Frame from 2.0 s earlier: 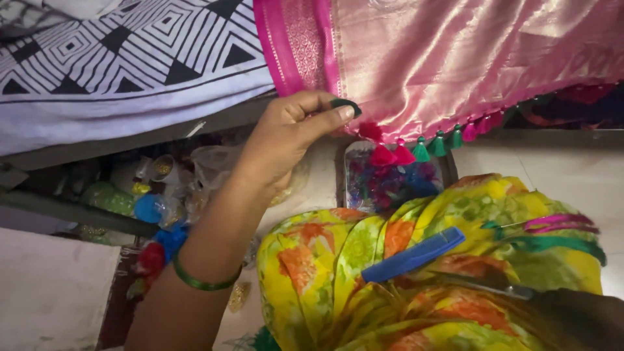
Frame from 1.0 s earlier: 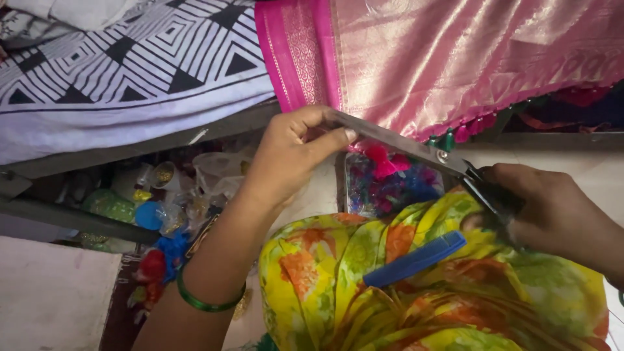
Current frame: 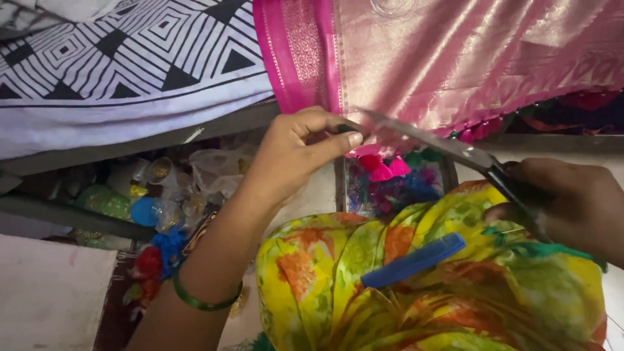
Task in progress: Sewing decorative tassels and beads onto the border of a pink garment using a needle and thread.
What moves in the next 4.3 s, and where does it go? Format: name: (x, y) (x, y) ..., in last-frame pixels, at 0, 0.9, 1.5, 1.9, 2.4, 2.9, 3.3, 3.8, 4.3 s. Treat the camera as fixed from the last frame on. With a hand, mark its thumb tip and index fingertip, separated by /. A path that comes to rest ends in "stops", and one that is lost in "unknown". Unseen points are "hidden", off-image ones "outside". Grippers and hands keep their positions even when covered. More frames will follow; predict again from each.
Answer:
pink and gold sari: (434, 59) (407, 97) (407, 97) (407, 97) (392, 88) (386, 95) (389, 99) (393, 87) (407, 71)
black-handled scissors: (483, 163) (498, 304) stops
green silk thread bundle: (546, 251) (596, 250) (528, 230) (470, 213) (371, 216) hidden hidden hidden hidden
left hand: (353, 142)/(359, 132) (390, 215)/(390, 209) (444, 277)/(444, 245) (402, 247)/(393, 246) (342, 163)/(342, 155) (347, 190)/(347, 176) (352, 190)/(356, 180) (358, 185)/(366, 188) (352, 181)/(358, 181)
right hand: (486, 220)/(503, 188) (539, 276)/(522, 259) (493, 282)/(483, 266) (602, 163)/(552, 178) (395, 196)/(395, 190) (386, 194)/(375, 188) (381, 190)/(376, 180) (382, 172)/(366, 174) (379, 174)/(382, 165)

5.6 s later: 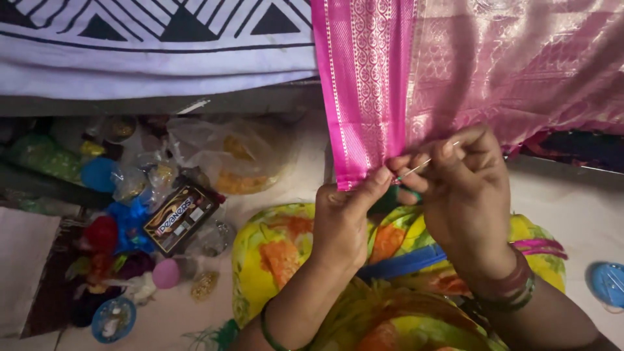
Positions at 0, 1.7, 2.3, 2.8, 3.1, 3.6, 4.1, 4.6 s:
pink and gold sari: (453, 76) (461, 74) (439, 75) (450, 88) (454, 101) (459, 83) (464, 70) (460, 63)
blue plastic comb: (402, 263) (402, 263) (402, 263) (402, 263) (402, 263) (415, 242) (477, 185) (448, 183)
green silk thread bundle: (388, 200) (477, 203) (370, 177) (381, 206) (378, 200) (372, 189) (369, 169) (361, 169)
left hand: (380, 168)/(396, 162) (373, 184)/(378, 172) (362, 173)/(371, 168) (384, 164)/(389, 165) (388, 151)/(392, 148) (377, 147)/(377, 147) (377, 154)/(379, 156) (370, 150)/(376, 147)
right hand: (440, 144)/(443, 143) (596, 275)/(596, 270) (399, 173)/(375, 176) (397, 175)/(387, 179) (408, 238)/(397, 224) (428, 260)/(398, 237) (443, 204)/(430, 188) (437, 194)/(415, 172)

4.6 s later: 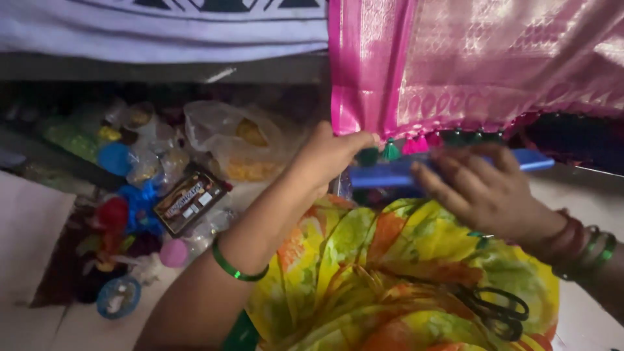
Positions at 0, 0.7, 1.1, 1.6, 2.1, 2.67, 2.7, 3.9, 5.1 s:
pink and gold sari: (463, 63) (475, 50) (488, 45) (471, 41) (473, 37) (451, 61) (450, 63) stops
blue plastic comb: (449, 168) (371, 251) stops
green silk thread bundle: (367, 158) (372, 201) (378, 194) (362, 187) (359, 191) hidden hidden (378, 201) hidden
left hand: (376, 140)/(381, 138) (374, 173)/(382, 176) (381, 162)/(386, 167) (374, 159)/(378, 154) (371, 160)/(374, 159) (363, 154)/(369, 154) (362, 154)/(368, 154) (383, 154)/(393, 157) (372, 156)/(377, 155)
right hand: (437, 184)/(417, 161) (379, 148)/(372, 161) (390, 170)/(376, 184) (494, 48)/(501, 48) (448, 120)/(440, 120) (535, 166)/(529, 159) (560, 163)/(550, 157) (401, 194)/(406, 179) (438, 208)/(423, 188)

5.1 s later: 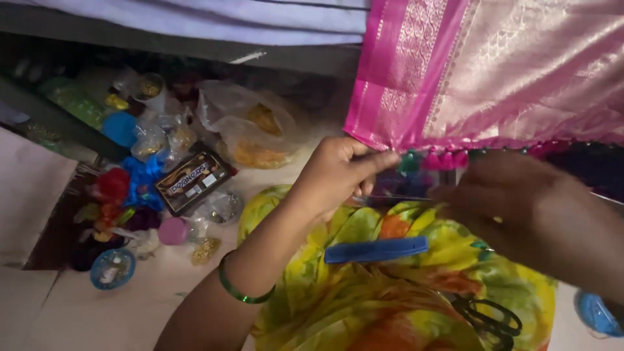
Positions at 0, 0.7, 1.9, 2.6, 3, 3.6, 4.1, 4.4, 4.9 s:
pink and gold sari: (483, 73) (498, 30) (480, 59) (475, 69) (490, 62) (489, 70) (480, 65) stops
green silk thread bundle: hidden hidden (347, 179) (378, 168) (381, 167) (386, 167) (380, 161) (383, 162) (365, 186)
left hand: (391, 159)/(395, 159) (380, 164)/(384, 158) (374, 170)/(368, 163) (371, 175)/(371, 168) (368, 171)/(366, 163) (385, 172)/(376, 165) (382, 166)/(374, 162) (385, 170)/(378, 169) (387, 178)/(384, 173)
right hand: (456, 220)/(441, 197) (391, 155)/(366, 144) (383, 161)/(361, 149) (418, 177)/(401, 166) (379, 152)/(359, 142) (402, 160)/(398, 159) (395, 158)/(387, 160) (399, 166)/(393, 157) (411, 180)/(399, 166)

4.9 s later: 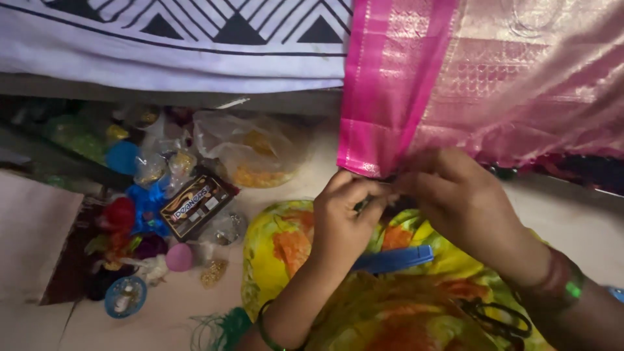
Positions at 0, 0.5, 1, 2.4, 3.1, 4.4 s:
pink and gold sari: (473, 78) (478, 82) (485, 83) (478, 89) (471, 89) (496, 94)
green silk thread bundle: (365, 204) (384, 218) hidden (396, 195) hidden (406, 203)
left hand: (387, 195)/(383, 189) (380, 194)/(380, 189) (389, 209)/(385, 204) (378, 190)/(370, 193) (379, 192)/(378, 190) (395, 198)/(392, 195)
right hand: (410, 198)/(396, 184) (397, 202)/(382, 181) (410, 180)/(407, 171) (428, 202)/(413, 188) (394, 191)/(397, 170) (430, 201)/(435, 196)

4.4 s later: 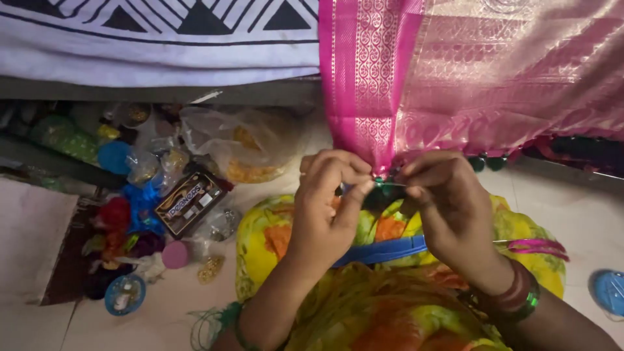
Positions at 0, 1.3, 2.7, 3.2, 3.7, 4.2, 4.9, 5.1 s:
black-handled scissors: (473, 302) (503, 317) (498, 204) (486, 198) (459, 186) (443, 181) hidden hidden
green silk thread bundle: (380, 192) (345, 144) (347, 165) (340, 183) (350, 183) (346, 194) (311, 236) (310, 243)
left hand: (369, 187)/(366, 184) (339, 150)/(336, 150) (367, 139)/(370, 126) (365, 139)/(368, 133) (357, 157)/(367, 157) (359, 160)/(368, 162) (287, 246)/(297, 242) (286, 248)/(295, 245)
right hand: (406, 189)/(411, 183) outside/(532, 334) (510, 259)/(518, 238) (495, 257)/(512, 224) (476, 231)/(489, 193) (461, 220)/(467, 186) (411, 263)/(401, 251) (337, 240)/(323, 225)

